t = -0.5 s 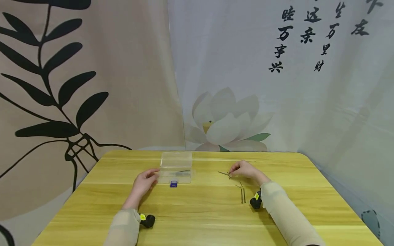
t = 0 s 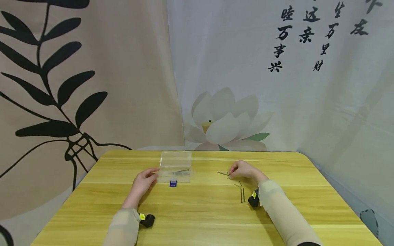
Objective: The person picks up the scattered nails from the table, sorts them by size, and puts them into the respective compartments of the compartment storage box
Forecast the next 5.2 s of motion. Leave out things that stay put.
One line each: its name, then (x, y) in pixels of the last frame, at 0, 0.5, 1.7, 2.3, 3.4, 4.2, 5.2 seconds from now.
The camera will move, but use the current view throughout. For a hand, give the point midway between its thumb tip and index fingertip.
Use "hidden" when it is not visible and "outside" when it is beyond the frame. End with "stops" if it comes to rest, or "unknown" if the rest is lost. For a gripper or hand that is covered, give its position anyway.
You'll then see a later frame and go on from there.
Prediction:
long dark nail: (223, 174) (224, 174) (225, 170) (221, 152) (197, 158) (176, 168) hidden
right hand: (226, 175) (228, 173) (227, 167) (222, 154) (200, 157) (179, 166) (194, 165)

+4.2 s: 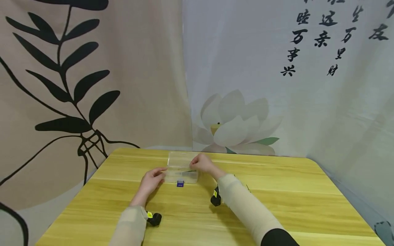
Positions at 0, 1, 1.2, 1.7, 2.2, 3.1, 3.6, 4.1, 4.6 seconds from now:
long dark nail: (252, 198) (252, 198) (252, 198) (252, 198) (252, 198) (253, 191) (255, 188) stops
right hand: (187, 167) (202, 167) (216, 169) (244, 184) (250, 196) (255, 195) (257, 189) stops

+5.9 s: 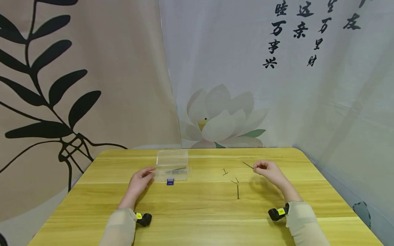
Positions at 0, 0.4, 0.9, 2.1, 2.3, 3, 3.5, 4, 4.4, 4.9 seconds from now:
long dark nail: (248, 165) (245, 165) (221, 154) (177, 151) (173, 158) (170, 167) hidden hidden hidden hidden
right hand: (250, 168) (246, 168) (223, 157) (179, 154) (176, 158) (174, 167) (176, 161) (204, 163) (226, 173) (239, 188)

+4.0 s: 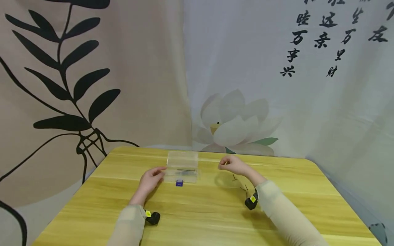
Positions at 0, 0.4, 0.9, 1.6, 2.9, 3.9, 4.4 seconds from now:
long dark nail: (248, 199) (248, 199) (248, 199) (249, 198) (254, 188) (258, 177) (256, 173)
short dark nail: (247, 187) (247, 187) (247, 187) (247, 187) (251, 186) (243, 175) (243, 175)
right hand: (215, 167) (237, 179) (249, 195) (247, 201) (257, 189) (261, 180) (260, 176)

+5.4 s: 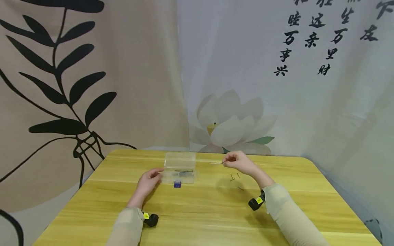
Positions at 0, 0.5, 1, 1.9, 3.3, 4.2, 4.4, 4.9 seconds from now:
long dark nail: (215, 163) (193, 153) (182, 160) (179, 171) hidden hidden hidden hidden
right hand: (219, 163) (197, 154) (185, 160) (181, 170) (237, 179) (240, 188) stops

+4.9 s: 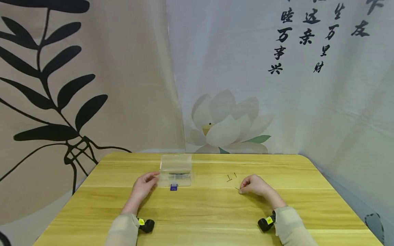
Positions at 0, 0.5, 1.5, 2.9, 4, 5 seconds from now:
short dark nail: (238, 189) (238, 189) (240, 185) (221, 167) (189, 170) (186, 176)
right hand: (237, 191) (237, 191) (237, 184) (218, 167) (186, 171) (184, 176)

